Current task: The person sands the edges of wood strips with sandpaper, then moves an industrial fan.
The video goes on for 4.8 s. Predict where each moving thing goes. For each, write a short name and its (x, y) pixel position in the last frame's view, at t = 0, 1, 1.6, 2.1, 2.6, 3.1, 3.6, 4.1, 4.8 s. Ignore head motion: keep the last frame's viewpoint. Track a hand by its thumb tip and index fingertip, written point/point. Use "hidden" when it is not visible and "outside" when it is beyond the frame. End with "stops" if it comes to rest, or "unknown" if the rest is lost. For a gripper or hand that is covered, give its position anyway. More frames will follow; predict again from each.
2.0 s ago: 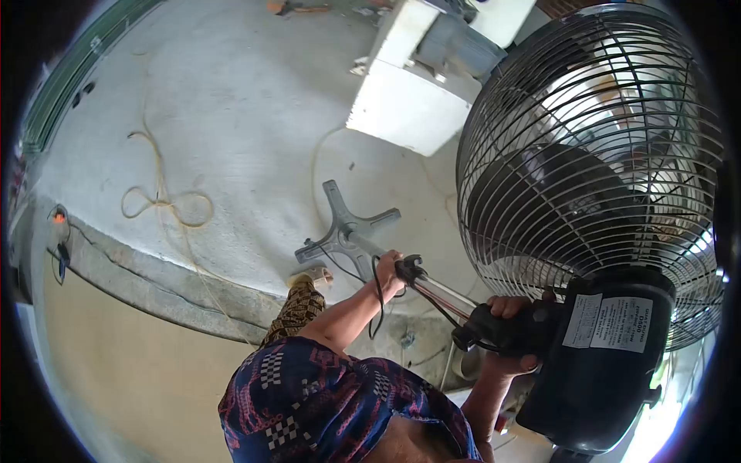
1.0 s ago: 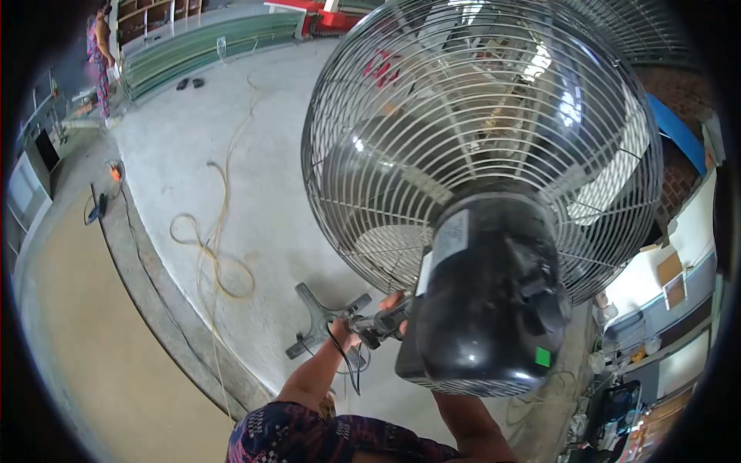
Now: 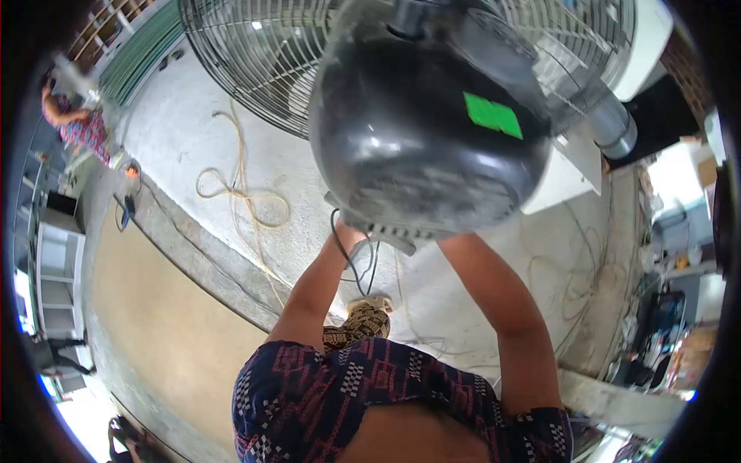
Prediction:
black industrial pedestal fan: (423, 98) (369, 83) (369, 83) (369, 83) (369, 83) (369, 83) (369, 83) (370, 65) (400, 61)
black fan power cord with plug: (353, 269) (342, 360) (370, 345) (333, 385) outside (318, 456) (192, 300) (210, 199) (328, 233)
left hand: (358, 199)/(368, 201) (368, 337)/(368, 330) (347, 371)/(361, 360) (309, 408)/(332, 397) outside (272, 430)/(280, 421) (181, 274)/(189, 260) (215, 198)/(228, 194) (325, 197)/(335, 203)

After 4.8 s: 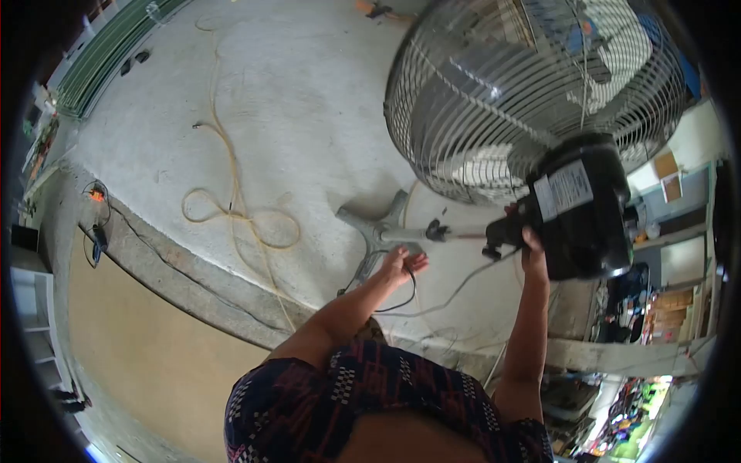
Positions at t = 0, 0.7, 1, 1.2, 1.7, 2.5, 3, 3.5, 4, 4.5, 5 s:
black industrial pedestal fan: (556, 174) (546, 157) (538, 119) (515, 63) outside outside outside outside outside stops
black fan power cord with plug: (411, 284) (444, 255) (431, 245) (411, 198) (366, 77) (286, 30) (254, 21) (255, 7) outside outside (148, 14)
left hand: (403, 248)/(411, 251) (427, 223)/(426, 226) (416, 198)/(414, 202) (396, 151)/(395, 154) (348, 52)/(352, 51) (280, 16)/(285, 12) (254, 7)/(257, 2) (248, 1)/outside outside outside (143, 15)/(146, 14)
right hand: (525, 231)/(528, 203) (529, 205)/(530, 183) (512, 157)/(513, 141) (482, 91)/(485, 84) outside outside outside outside outside outside (145, 18)/(148, 24)

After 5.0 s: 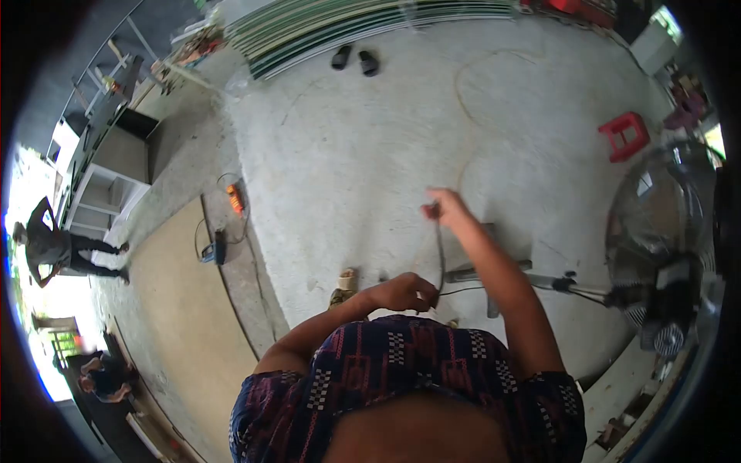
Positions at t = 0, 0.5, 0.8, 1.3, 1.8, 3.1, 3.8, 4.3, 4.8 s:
black fan power cord with plug: (438, 231) (266, 54) (202, 79) (173, 104) (196, 166) (231, 201) stops
left hand: (427, 309)/(432, 306) (315, 212)/(321, 206) (256, 209)/(258, 201) (208, 232)/(209, 237) (206, 237)/(207, 237) (222, 242)/(226, 240) (221, 242)/(226, 240) (228, 250)/(230, 247) (195, 247)/(196, 248)
right hand: (427, 188)/(427, 196) (268, 59)/(275, 55) (221, 89)/(226, 80) (190, 113)/(194, 108) (205, 167)/(211, 167) (234, 201)/(236, 201) (230, 205)/(233, 204) (220, 205)/(230, 201) (272, 348)/(277, 354)

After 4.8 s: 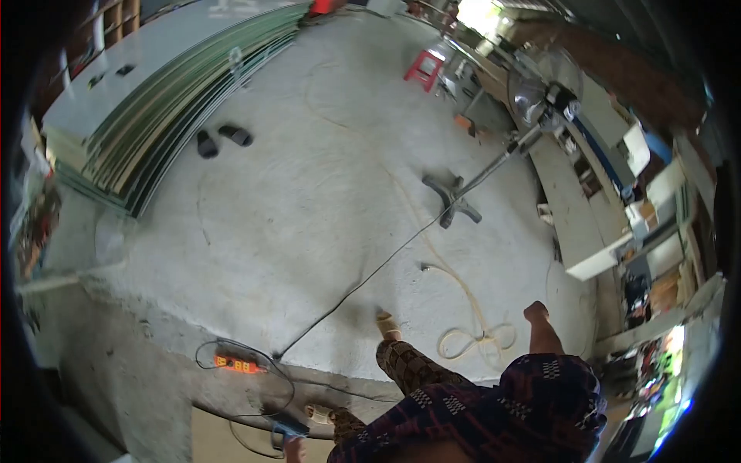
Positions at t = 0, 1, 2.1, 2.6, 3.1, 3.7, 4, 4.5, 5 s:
black fan power cord with plug: (281, 353) (281, 353) (260, 357) (287, 300) (294, 293) stops
orange power strip: (237, 365) (237, 365) (228, 362) (254, 308) (289, 282) stops
left hand: (308, 435)/(309, 435) (341, 398)/(335, 396) (246, 359)/(241, 371) (273, 311)/(266, 321) (303, 307)/(288, 307) (343, 379)/(338, 381) (339, 380)/(334, 381) (334, 380)/(330, 381) (330, 378)/(326, 378)
right hand: (524, 316)/(527, 315) (369, 317)/(369, 314) (271, 359)/(267, 352) (296, 300)/(298, 295) (299, 291)/(304, 291) (295, 290)/(301, 292) (292, 294)/(299, 293) stops

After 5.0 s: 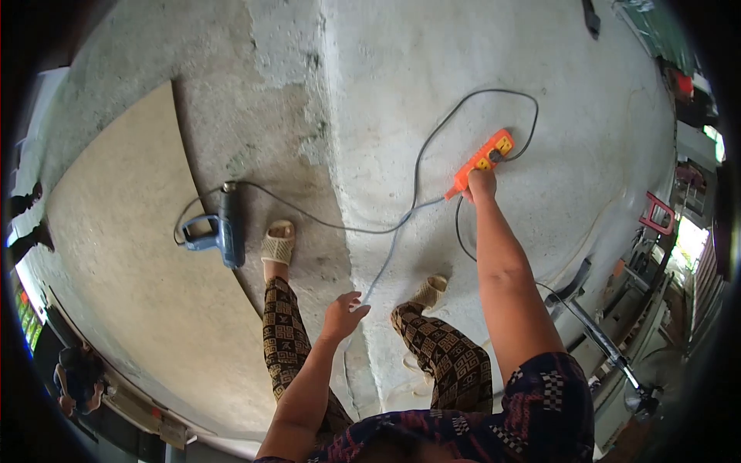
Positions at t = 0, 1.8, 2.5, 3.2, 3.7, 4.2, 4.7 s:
black fan power cord with plug: (475, 175) (600, 352) (600, 352) hidden hidden hidden hidden
left hand: (365, 307)/(356, 293) (626, 329)/(622, 328) (694, 214)/(691, 207) (684, 244)/(682, 233) (682, 233)/(679, 225) (686, 202)/(684, 195) (681, 219)/(679, 211)
right hand: (469, 169)/(469, 177) (537, 394)/(526, 398) (637, 321)/(630, 324) (661, 266)/(655, 268) (658, 274)/(655, 278) (656, 279)/(653, 282) (655, 261)/(654, 261)

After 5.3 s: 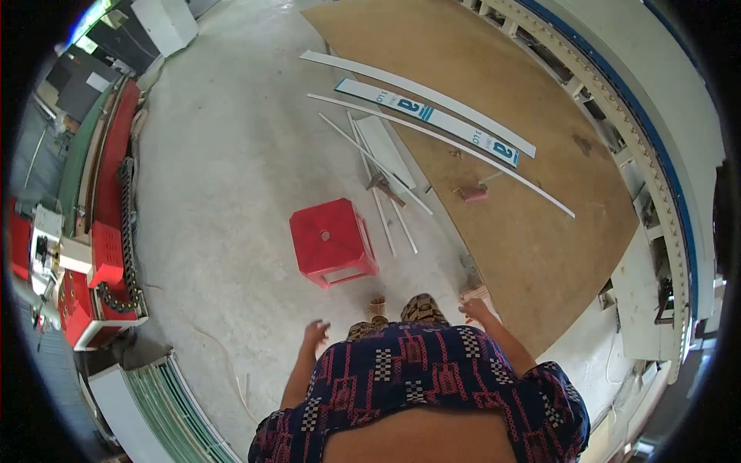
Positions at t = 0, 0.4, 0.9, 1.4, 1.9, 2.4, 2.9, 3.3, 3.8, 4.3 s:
long narrow white wood strip: (452, 141) (452, 141) (452, 141) (452, 141) (452, 141) (427, 143) (422, 132) (400, 118) (376, 113) (365, 113)
reddish-brown sandpaper piece: (472, 193) (472, 193) (472, 193) (472, 193) (470, 192) (466, 184) (464, 191) (472, 182) (389, 119) (373, 118)
left hand: (330, 330)/(324, 322) (306, 265)/(301, 266) (337, 275)/(334, 275) (331, 155)/(328, 161) (355, 112)/(358, 122) (371, 116)/(377, 122) (356, 107)/(364, 110) (332, 100)/(337, 99) (328, 96)/(331, 98) (325, 98)/(329, 100)
right hand: (459, 309)/(466, 312) (475, 257)/(476, 260) (470, 196)/(487, 185) (479, 212)/(490, 214) (473, 205)/(481, 210) (466, 199)/(472, 201) (465, 200)/(470, 202) (472, 186)/(477, 186) (394, 118)/(399, 114) (379, 124)/(383, 113)

